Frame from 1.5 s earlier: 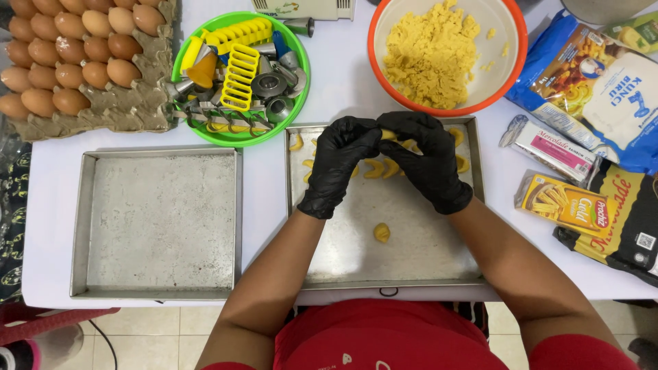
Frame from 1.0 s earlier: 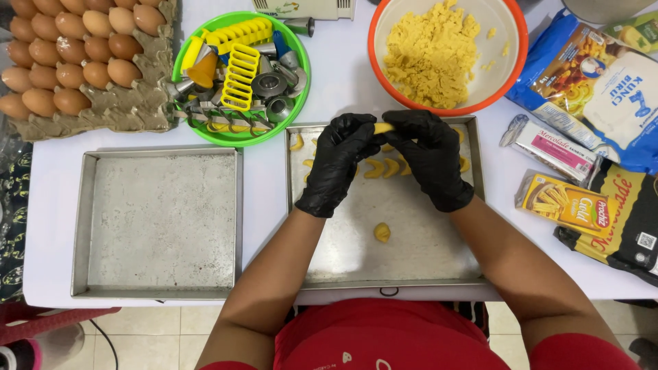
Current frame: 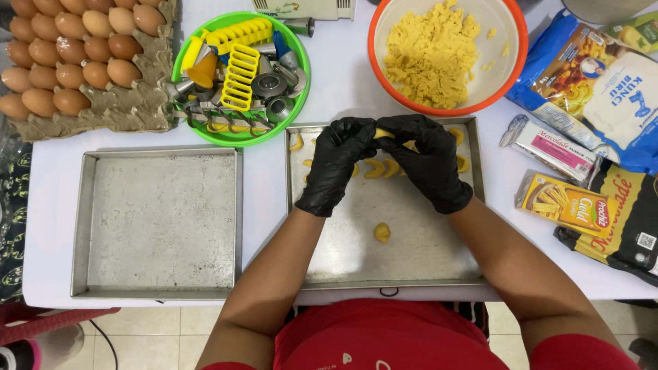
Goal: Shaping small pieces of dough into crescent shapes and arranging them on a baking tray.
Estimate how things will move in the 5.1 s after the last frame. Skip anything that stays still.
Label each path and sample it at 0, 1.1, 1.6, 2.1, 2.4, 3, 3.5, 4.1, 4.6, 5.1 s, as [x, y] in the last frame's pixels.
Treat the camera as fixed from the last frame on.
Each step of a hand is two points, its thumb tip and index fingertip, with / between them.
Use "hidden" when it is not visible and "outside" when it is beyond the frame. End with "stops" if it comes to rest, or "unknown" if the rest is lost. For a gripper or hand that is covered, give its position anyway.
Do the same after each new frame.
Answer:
left hand: [369, 123]/[375, 119] [383, 132]/[381, 133] [384, 133]/[379, 138] [385, 132]/[381, 133] [382, 130]/[380, 135] [372, 125]/[366, 122] [368, 123]/[371, 115] [381, 132]/[377, 113] [385, 129]/[378, 119] [379, 126]/[378, 124]

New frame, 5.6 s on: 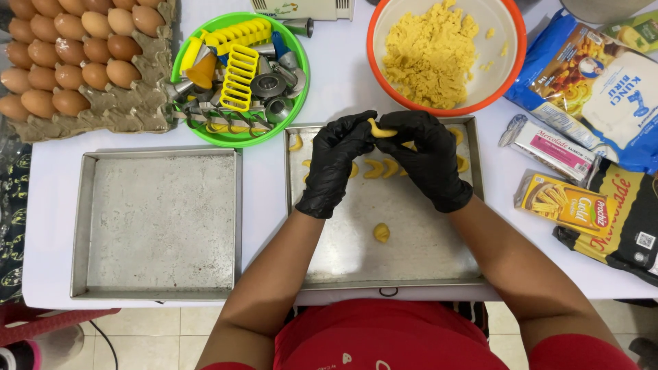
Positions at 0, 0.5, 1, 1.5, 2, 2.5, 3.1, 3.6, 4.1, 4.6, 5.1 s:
left hand: [378, 126]/[375, 117] [375, 125]/[373, 115] [377, 126]/[372, 111] [377, 126]/[372, 115] [385, 132]/[379, 123] [382, 132]/[372, 122] [367, 124]/[360, 109] [379, 135]/[364, 109] [380, 132]/[367, 107] [382, 130]/[372, 109] [385, 132]/[373, 111]
right hand: [371, 143]/[382, 120] [375, 140]/[384, 123] [378, 142]/[388, 118] [379, 141]/[388, 112] [377, 135]/[385, 122] [374, 136]/[379, 127] [374, 143]/[384, 122] [377, 136]/[384, 123] [375, 134]/[383, 122] [382, 135]/[390, 118] [382, 134]/[389, 117]

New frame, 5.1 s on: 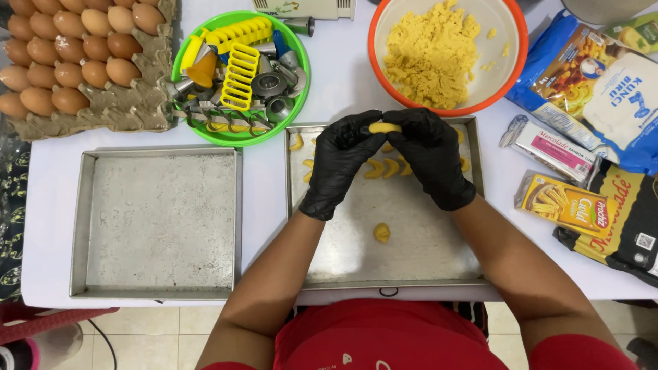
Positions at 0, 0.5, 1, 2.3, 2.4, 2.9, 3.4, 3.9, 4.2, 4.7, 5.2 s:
yellow dough crescent: [383, 127] [381, 127] [306, 144] [457, 187] [457, 189] [453, 192] [453, 192] [446, 192] stops
left hand: [387, 131]/[375, 111] [384, 129]/[374, 108] [316, 152]/[314, 133] [462, 196]/[459, 174] [462, 203]/[457, 174] [450, 203]/[453, 170] [448, 204]/[452, 176] [333, 169]/[326, 141] [300, 192]/[307, 160] [305, 186]/[300, 178] [310, 184]/[304, 175]
right hand: [384, 134]/[390, 116] [387, 125]/[389, 109] [485, 94]/[479, 75] [528, 99]/[547, 69] [521, 103]/[545, 69] [524, 95]/[530, 74] [519, 102]/[531, 75] [545, 86]/[558, 66] [530, 88]/[540, 66] [479, 104]/[488, 78] [458, 99]/[462, 81]

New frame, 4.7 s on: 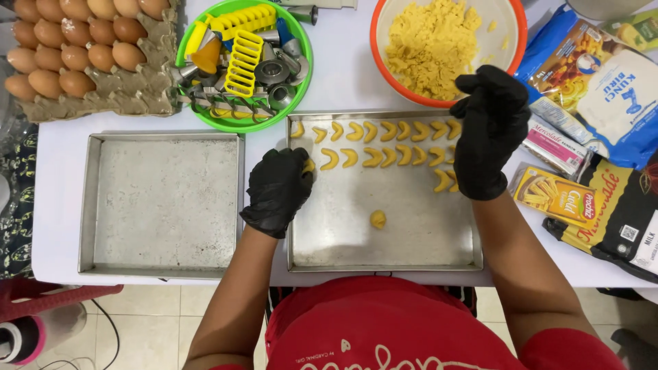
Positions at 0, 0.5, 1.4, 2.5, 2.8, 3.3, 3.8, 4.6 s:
small yellow dough piece: [309, 165] [315, 160] [444, 84] hidden hidden hidden [398, 121] [410, 116]
yellow dough ball: [377, 219] [377, 219] [377, 219] [377, 219] [377, 219] [392, 211] [377, 123] [377, 127]
left hand: [306, 172]/[302, 165] [311, 171]/[305, 162] [324, 95]/[318, 75] [290, 91]/[302, 82] [365, 152]/[364, 144] [401, 223]/[405, 208] [377, 129]/[370, 102] [381, 130]/[378, 111]
right hand: [475, 99]/[485, 74] [456, 93]/[460, 76] [437, 84]/[433, 69] [384, 131]/[388, 122] [395, 122]/[395, 114] [407, 113]/[399, 111] [379, 141]/[391, 108] [392, 123]/[402, 104]

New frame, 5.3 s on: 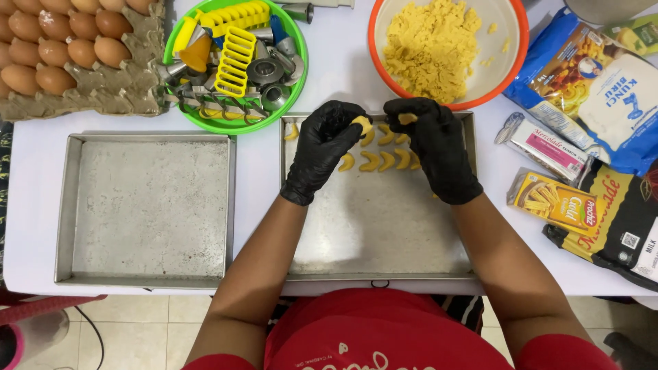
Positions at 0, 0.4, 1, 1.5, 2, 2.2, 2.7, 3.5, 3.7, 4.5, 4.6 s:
small yellow dough piece: [407, 118] [412, 138] [411, 122] [396, 112] [366, 159] [356, 175] [366, 162] [385, 138] [383, 138] [390, 127] [386, 127]
yellow dough ball: [361, 125] [386, 213] [377, 230] stops
left hand: [363, 127]/[360, 110] [390, 221]/[398, 205] [353, 117]/[356, 108] [326, 99]/[328, 82] [326, 100]/[329, 84] [324, 101]/[326, 84] [324, 101]/[327, 86] [357, 114]/[364, 103] [356, 107]/[363, 99] [351, 104]/[358, 95] [350, 103]/[358, 94]
right hand: [401, 114]/[395, 106] [405, 112]/[408, 111] [390, 125]/[392, 111] [400, 108]/[393, 83] [372, 160]/[365, 151] [361, 177]/[353, 161] [366, 180]/[352, 169] [372, 151]/[373, 122] [364, 137]/[364, 128] [378, 130]/[380, 116] [375, 131]/[376, 114]

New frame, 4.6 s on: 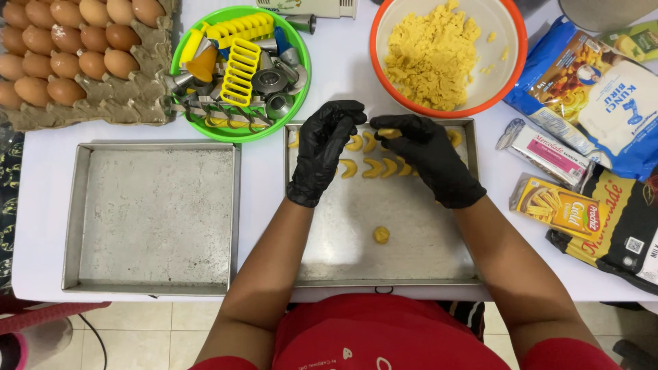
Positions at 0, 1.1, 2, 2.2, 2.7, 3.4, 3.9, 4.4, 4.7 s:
small yellow dough piece: [389, 133] [390, 130] [392, 144] [392, 132] [385, 132] [398, 99] [385, 98] [442, 94] [438, 79]
left hand: [353, 110]/[361, 102] [357, 115]/[360, 103] [356, 116]/[361, 105] [358, 116]/[361, 105] [357, 116]/[360, 105] [441, 191]/[431, 163] [432, 175]/[420, 145] [403, 155]/[405, 134] [426, 187]/[435, 170]
right hand: [377, 137]/[378, 120] [382, 132]/[374, 115] [390, 135]/[393, 123] [375, 154]/[382, 117] [390, 139]/[377, 116] [446, 85]/[395, 78] [437, 85]/[394, 63] [406, 98]/[442, 75] [428, 77]/[434, 55]

